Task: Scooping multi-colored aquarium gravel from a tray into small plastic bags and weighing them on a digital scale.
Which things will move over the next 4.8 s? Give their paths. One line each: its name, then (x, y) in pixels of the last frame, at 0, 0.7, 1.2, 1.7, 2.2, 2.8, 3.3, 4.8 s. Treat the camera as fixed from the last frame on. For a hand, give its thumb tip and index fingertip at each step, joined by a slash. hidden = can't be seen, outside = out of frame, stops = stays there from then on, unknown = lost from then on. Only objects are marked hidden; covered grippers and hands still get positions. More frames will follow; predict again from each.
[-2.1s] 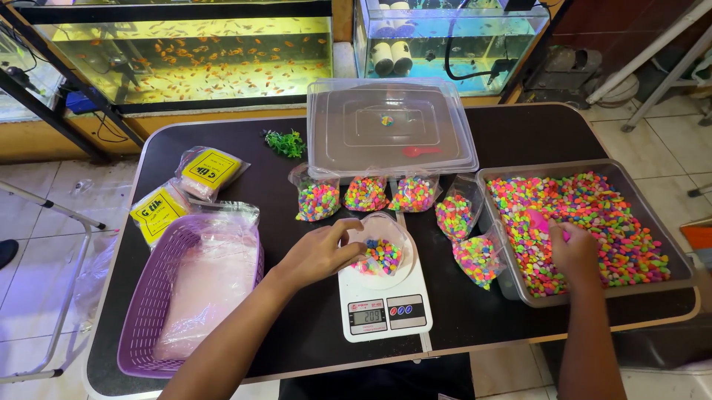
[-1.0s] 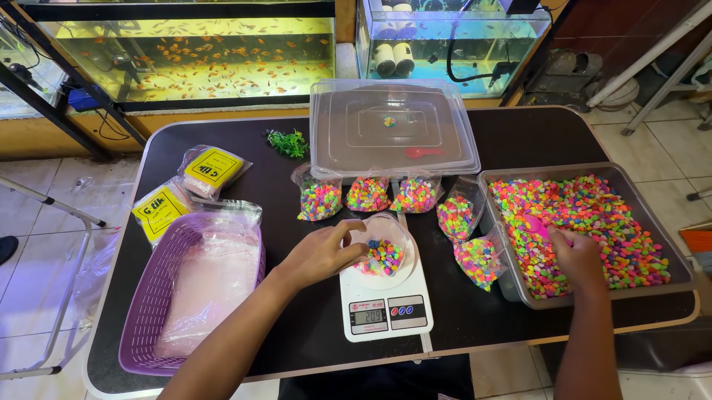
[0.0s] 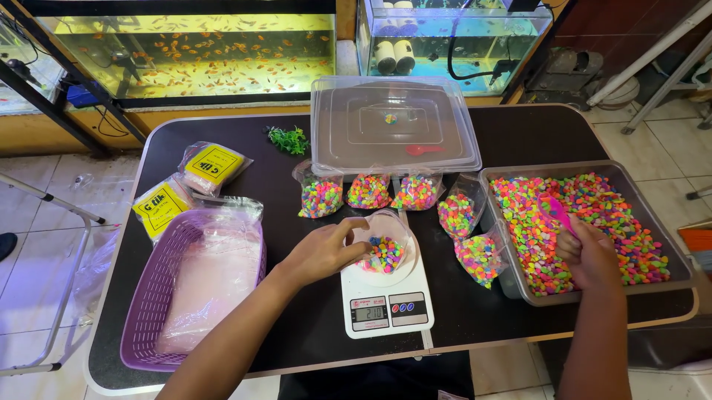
pink plastic scoop: (558, 213) (419, 243) (394, 243) (441, 245) (584, 239) (598, 220) (572, 219) (572, 206)
right hand: (571, 221)/(581, 238) (440, 240)/(432, 250) (410, 249)/(408, 250) (458, 259)/(457, 248) (601, 245)/(606, 247) (613, 222)/(612, 238) (575, 225)/(575, 242) (591, 220)/(587, 230)

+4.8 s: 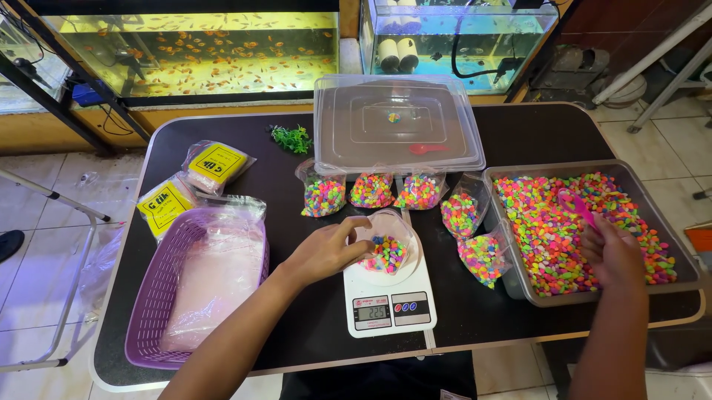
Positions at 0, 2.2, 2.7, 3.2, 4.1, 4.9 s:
pink plastic scoop: (576, 204) (408, 244) (405, 241) (408, 243) (538, 250) (564, 250)
left hand: (363, 254)/(369, 245) (370, 256)/(367, 248) (369, 257)/(365, 249) (371, 257)/(367, 249) (362, 245)/(376, 245) (368, 240)/(363, 231)
right hand: (596, 218)/(591, 228) (417, 244)/(416, 251) (417, 250)/(418, 250) (419, 256)/(416, 254) (554, 263)/(556, 261) (580, 247)/(586, 250)

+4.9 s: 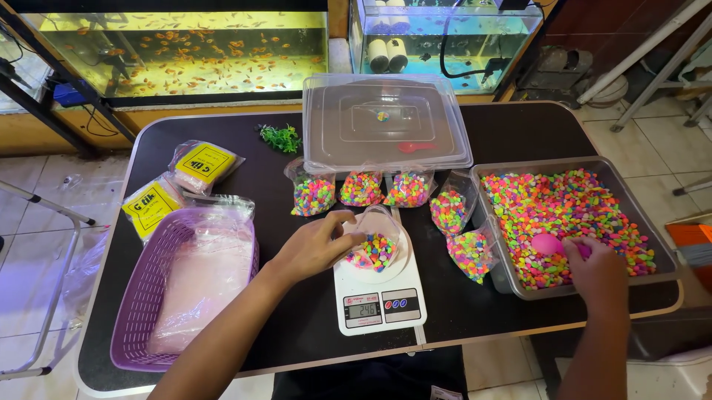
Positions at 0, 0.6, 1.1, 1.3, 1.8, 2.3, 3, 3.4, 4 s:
pink plastic scoop: (551, 244) (562, 200) (567, 187) (554, 191) (557, 201) (553, 203) (552, 204) (553, 198) (543, 190)
left hand: (359, 238)/(354, 229) (349, 245)/(360, 235) (336, 257)/(365, 246) (335, 260)/(365, 249) (333, 252)/(360, 241) (336, 252)/(360, 241) stops
right hand: (565, 241)/(572, 244) (577, 199)/(581, 203) (569, 187)/(573, 191) (562, 195)/(565, 198) (566, 204)/(572, 221) (566, 206)/(567, 218) (562, 204)/(568, 228) (568, 203)/(573, 225) (560, 196)/(554, 212)

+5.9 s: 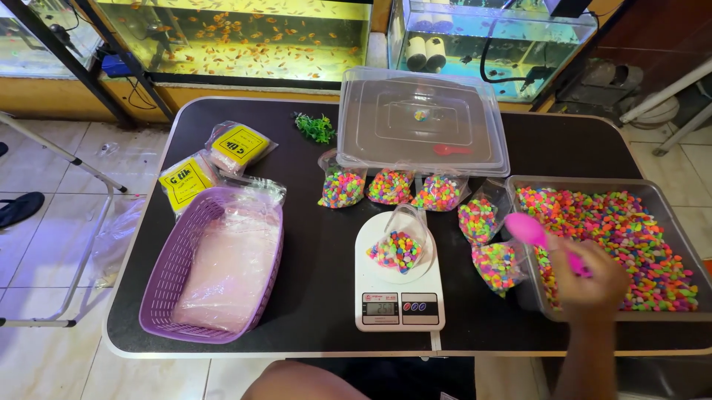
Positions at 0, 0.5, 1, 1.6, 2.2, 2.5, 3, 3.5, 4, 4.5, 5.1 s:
pink plastic scoop: (532, 232) (590, 235) (582, 235) (613, 233) (609, 235) (584, 236) (584, 240) (584, 225) (576, 235) stops
right hand: (552, 243)/(558, 241) (604, 243)/(604, 247) (587, 246)/(587, 244) (627, 239)/(626, 245) (608, 241)/(604, 260) (582, 247)/(576, 253) (593, 241)/(585, 243) (594, 235)/(595, 229) (591, 241)/(591, 237) (583, 245)/(582, 242) (583, 243)/(581, 255)

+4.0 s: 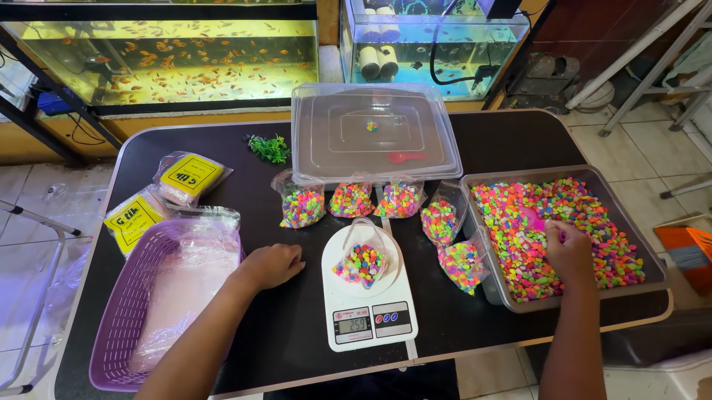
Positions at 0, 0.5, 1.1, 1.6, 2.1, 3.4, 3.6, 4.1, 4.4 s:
pink plastic scoop: (535, 221) (532, 223) (532, 225) (545, 218) (549, 217) (397, 251) (386, 249) (374, 253) (416, 246)
right hand: (548, 225)/(549, 221) (542, 230)/(541, 226) (542, 228)/(542, 239) (556, 223)/(553, 232) (559, 222)/(555, 230) (418, 247)/(408, 255) (400, 249)/(392, 258) (384, 265)/(387, 261) (433, 264)/(436, 255)

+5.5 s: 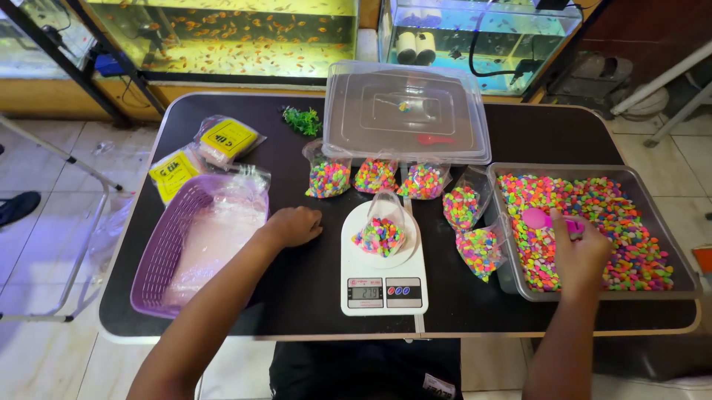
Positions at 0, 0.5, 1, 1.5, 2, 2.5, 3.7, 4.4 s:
pink plastic scoop: (542, 219) (540, 221) (554, 222) (550, 224) (547, 232) (549, 232) (552, 224) (557, 221)
left hand: (320, 229)/(311, 228) (334, 211)/(334, 204) (335, 222)/(341, 217) (339, 227)/(345, 221) stops
right hand: (550, 215)/(558, 225) (558, 222)/(554, 227) (576, 228)/(568, 231) (562, 230)/(560, 227) (561, 238)/(555, 240) (561, 239)/(558, 236) (570, 235)/(560, 233) (573, 233)/(571, 243)

